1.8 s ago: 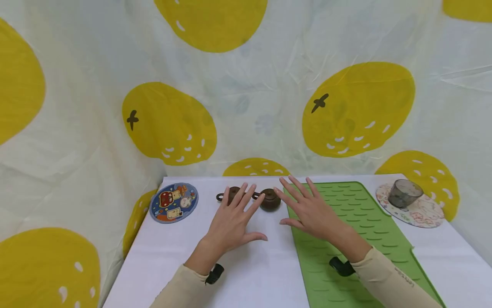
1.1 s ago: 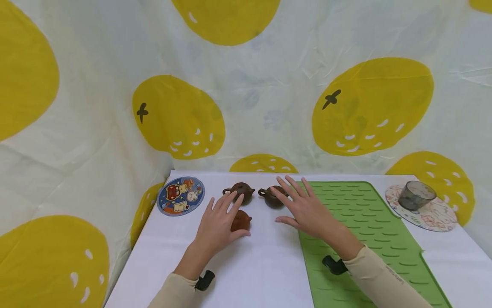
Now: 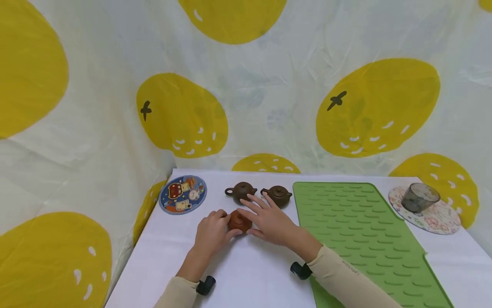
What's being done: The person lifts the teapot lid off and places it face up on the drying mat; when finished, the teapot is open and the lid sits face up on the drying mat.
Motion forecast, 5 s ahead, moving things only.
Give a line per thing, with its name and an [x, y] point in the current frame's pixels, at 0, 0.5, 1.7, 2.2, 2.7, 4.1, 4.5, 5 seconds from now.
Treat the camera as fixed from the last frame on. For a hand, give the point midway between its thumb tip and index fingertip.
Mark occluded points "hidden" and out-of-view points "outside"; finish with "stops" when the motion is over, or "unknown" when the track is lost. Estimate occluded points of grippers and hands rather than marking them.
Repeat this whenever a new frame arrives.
red clay teapot lid: [238, 218] [238, 217] [263, 200] [302, 213] [324, 263] [327, 278] stops
left hand: [240, 227] [239, 227] [240, 229] [240, 227] [239, 228] [239, 227] [249, 215] [277, 196]
right hand: [248, 222] [244, 230] [268, 206] [306, 216] [329, 264] [332, 276] stops

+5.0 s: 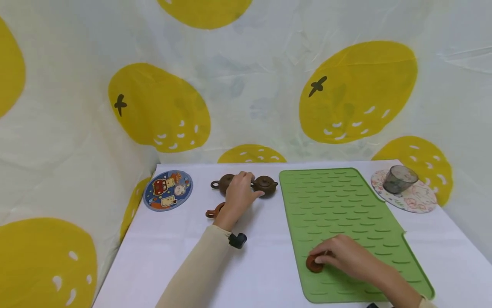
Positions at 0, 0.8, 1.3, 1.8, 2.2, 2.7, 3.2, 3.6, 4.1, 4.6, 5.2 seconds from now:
dark brown teapot lid: [264, 181] [264, 181] [264, 181] [264, 181] [264, 181] [263, 181] [263, 181] [264, 181] [266, 181] [278, 181] [294, 201]
right hand: [317, 261] [317, 261] [317, 258] [297, 214] [274, 186] [269, 187] [269, 190] [269, 189] [271, 184] [280, 182] [297, 204]

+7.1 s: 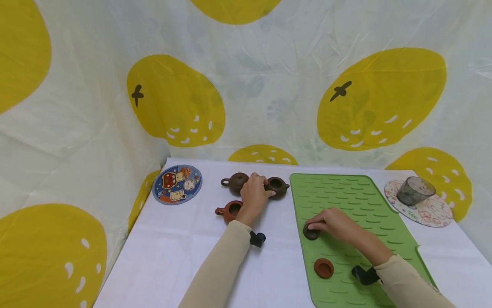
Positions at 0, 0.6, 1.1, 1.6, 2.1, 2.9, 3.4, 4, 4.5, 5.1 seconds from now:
left hand: [276, 190] [276, 190] [276, 190] [269, 187] [239, 179] [238, 184] stops
right hand: [313, 228] [313, 227] [313, 227] [312, 226] [313, 226] [314, 226] [315, 225] [316, 225] [305, 208] [262, 174]

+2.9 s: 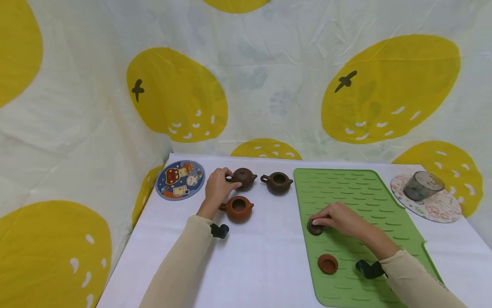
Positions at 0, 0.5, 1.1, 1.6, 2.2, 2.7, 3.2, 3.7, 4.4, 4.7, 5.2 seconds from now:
dark brown teapot lid: [243, 174] [243, 174] [243, 174] [243, 174] [243, 174] [243, 174] [241, 174] [241, 173] [241, 173] [241, 169] [249, 164]
right hand: [317, 223] [319, 222] [320, 222] [309, 205] [265, 170] [250, 176] [249, 181] [248, 182] [247, 181] [246, 175] [254, 167]

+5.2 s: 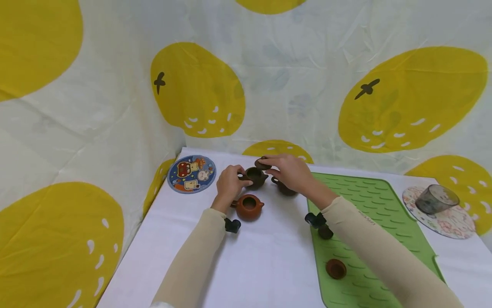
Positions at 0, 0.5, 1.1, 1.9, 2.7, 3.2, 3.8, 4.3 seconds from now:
dark brown teapot lid: [263, 163] [286, 163] [311, 180] [321, 205] [321, 208] [320, 206] [320, 203] [320, 202]
right hand: [268, 167] [292, 165] [317, 181] [327, 205] [328, 205] [327, 201] [326, 198] [326, 197]

